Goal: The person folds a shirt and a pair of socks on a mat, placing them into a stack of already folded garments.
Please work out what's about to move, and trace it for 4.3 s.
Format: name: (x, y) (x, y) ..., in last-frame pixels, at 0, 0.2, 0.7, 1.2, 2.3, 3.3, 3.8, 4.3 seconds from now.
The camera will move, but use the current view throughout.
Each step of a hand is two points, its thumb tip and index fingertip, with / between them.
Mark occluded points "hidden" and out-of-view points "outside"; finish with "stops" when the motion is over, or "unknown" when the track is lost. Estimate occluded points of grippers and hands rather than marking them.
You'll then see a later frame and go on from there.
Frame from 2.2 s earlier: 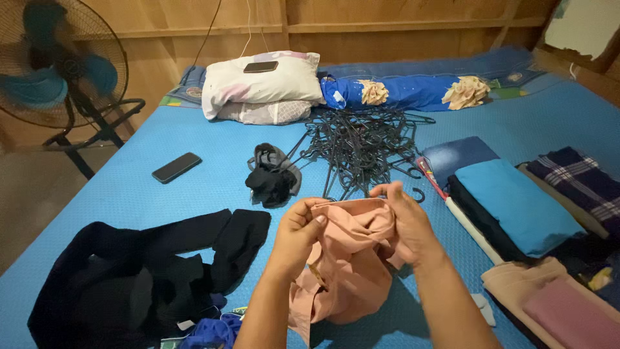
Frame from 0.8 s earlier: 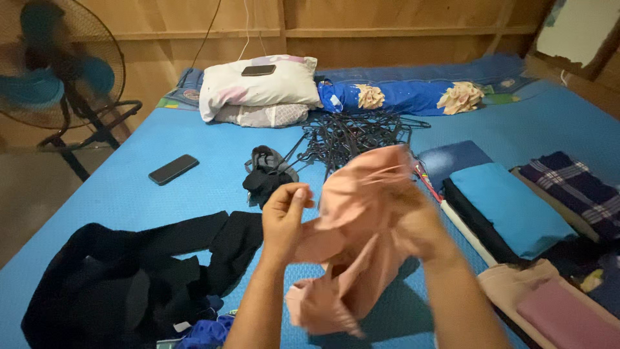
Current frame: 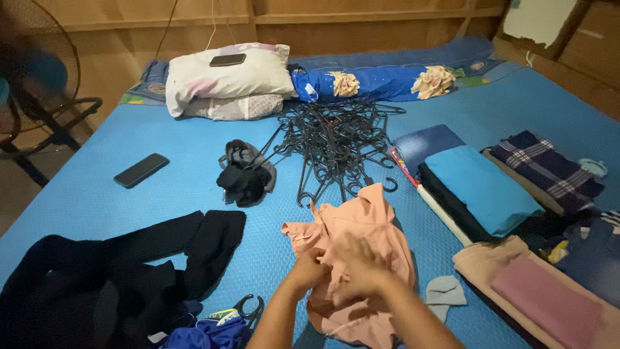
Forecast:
peach button-up shirt: (358, 264) (357, 263) (387, 205) (347, 264) (324, 260) (320, 268) (321, 280) (318, 271)
left hand: (330, 266)/(328, 256) (324, 246)/(328, 243) (324, 208)/(325, 212) (286, 188)/(284, 195) (280, 223)/(273, 222) (270, 208)/(264, 204) (322, 299)/(318, 299) (306, 247)/(301, 248)
right hand: (336, 277)/(328, 259) (347, 261)/(333, 248) (463, 164)/(457, 154) (397, 164)/(406, 160) (349, 227)/(348, 224) (366, 216)/(363, 210) (344, 308)/(348, 310) (324, 222)/(325, 224)

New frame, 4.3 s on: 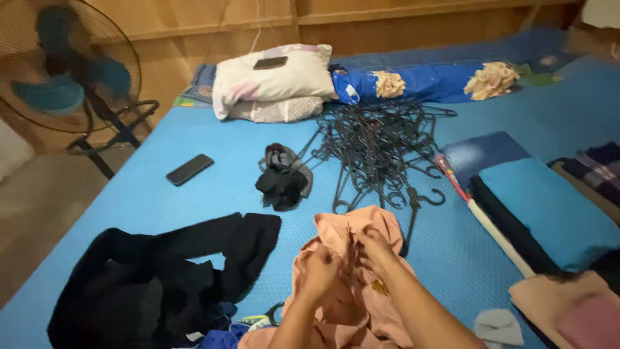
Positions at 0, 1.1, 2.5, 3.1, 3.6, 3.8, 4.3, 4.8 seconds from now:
peach button-up shirt: (349, 286) (368, 277) (363, 323) (362, 307) (359, 301) stops
left hand: (337, 259)/(333, 259) (286, 216)/(291, 212) (346, 297)/(339, 294) (345, 276)/(343, 274) (339, 274)/(339, 271) (339, 263)/(340, 258) (345, 264)/(345, 267) (344, 265)/(345, 264)
right hand: (359, 234)/(359, 236) (469, 210)/(461, 199) (376, 323)/(378, 323) (360, 280)/(372, 266) (372, 242)/(376, 246) (365, 260)/(367, 262) (355, 263)/(352, 267) (350, 263)/(348, 266)

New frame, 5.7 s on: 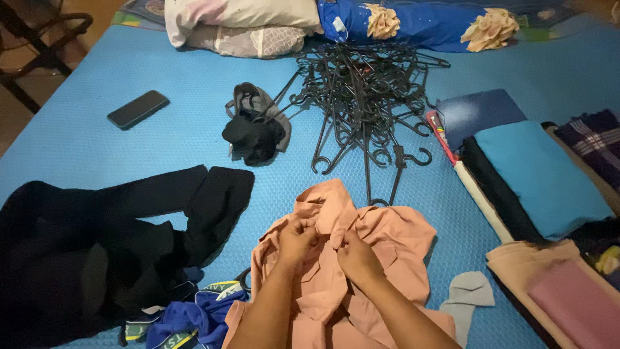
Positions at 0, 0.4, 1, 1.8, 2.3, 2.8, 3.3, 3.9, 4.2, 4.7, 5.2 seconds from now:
left hand: (314, 229)/(315, 227) (316, 230)/(317, 228) (313, 229)/(313, 227) (310, 227)/(309, 229) (322, 243)/(319, 243) (319, 242)/(315, 236) (317, 236)/(318, 235) (321, 242)/(321, 242) stops
right hand: (343, 247)/(345, 239) (323, 239)/(334, 217) (339, 222)/(341, 207) (338, 224)/(333, 228) (338, 244)/(339, 247) (334, 237)/(333, 242) (334, 241)/(335, 243) (327, 243)/(327, 246) (327, 245)/(326, 249) (329, 253)/(323, 246) (326, 248)/(327, 249)

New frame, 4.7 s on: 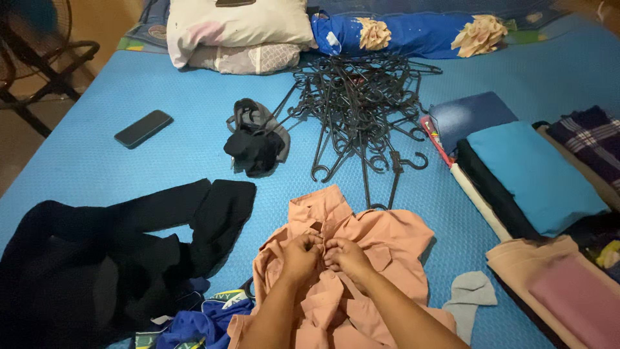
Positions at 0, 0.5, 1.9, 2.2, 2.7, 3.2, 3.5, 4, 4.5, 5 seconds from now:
left hand: (320, 244)/(323, 243) (322, 246)/(321, 247) (334, 263)/(327, 260) (336, 262)/(333, 262) (331, 269)/(330, 270) (328, 273)/(328, 273) (336, 275)/(332, 274) (329, 272)/(328, 268) (330, 273)/(330, 272) (328, 272)/(330, 266)
right hand: (329, 254)/(324, 248) (327, 250)/(328, 251) (344, 260)/(337, 237) (343, 263)/(340, 240) (342, 274)/(342, 252) (344, 275)/(342, 264) (346, 252)/(344, 261) (336, 275)/(336, 274) (338, 279)/(341, 273) (337, 275)/(334, 276)

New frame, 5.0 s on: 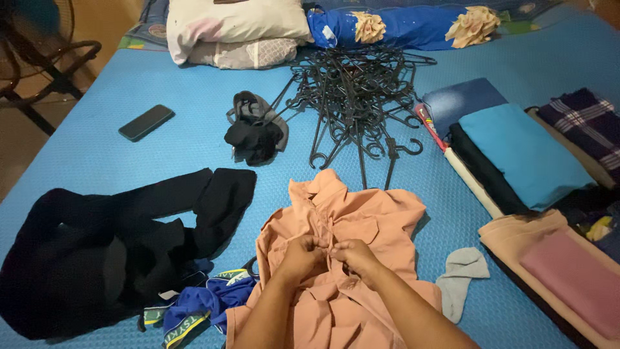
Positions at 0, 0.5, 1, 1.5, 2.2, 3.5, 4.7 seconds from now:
peach button-up shirt: (334, 264) (336, 266) (336, 265) (336, 262) (336, 254) (351, 217) (349, 227)
left hand: (324, 253)/(326, 247) (327, 251)/(325, 247) (326, 251)/(326, 248) (326, 246)/(323, 249) (324, 208)/(322, 210) (315, 222)/(316, 202) (333, 211)/(336, 211)
right hand: (333, 254)/(331, 255) (334, 253)/(333, 253) (336, 255)/(334, 258) (331, 252)/(333, 248) (333, 213)/(336, 215) (360, 145)/(354, 143) (344, 204)/(344, 205)

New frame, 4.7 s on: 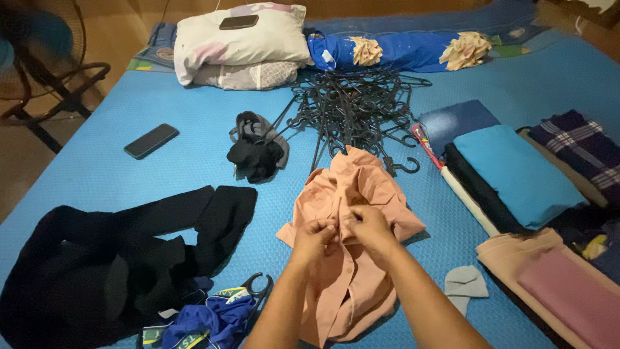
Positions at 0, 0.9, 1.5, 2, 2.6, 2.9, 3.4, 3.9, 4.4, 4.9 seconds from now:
left hand: (333, 226)/(336, 227) (345, 236)/(348, 235) (340, 235)/(336, 232) (322, 193)/(319, 194) (312, 219)/(314, 221) (312, 214)/(309, 214) (325, 228)/(325, 233) (323, 227)/(324, 233) (322, 221)/(321, 226) (323, 228)/(323, 237)
right hand: (344, 220)/(344, 221) (353, 221)/(350, 220) (345, 217)/(340, 215) (341, 195)/(343, 203) (348, 216)/(345, 209) (346, 231)/(345, 229) (334, 226)/(333, 225) (335, 227)/(334, 225) (335, 223)/(332, 223) (337, 227)/(337, 228)

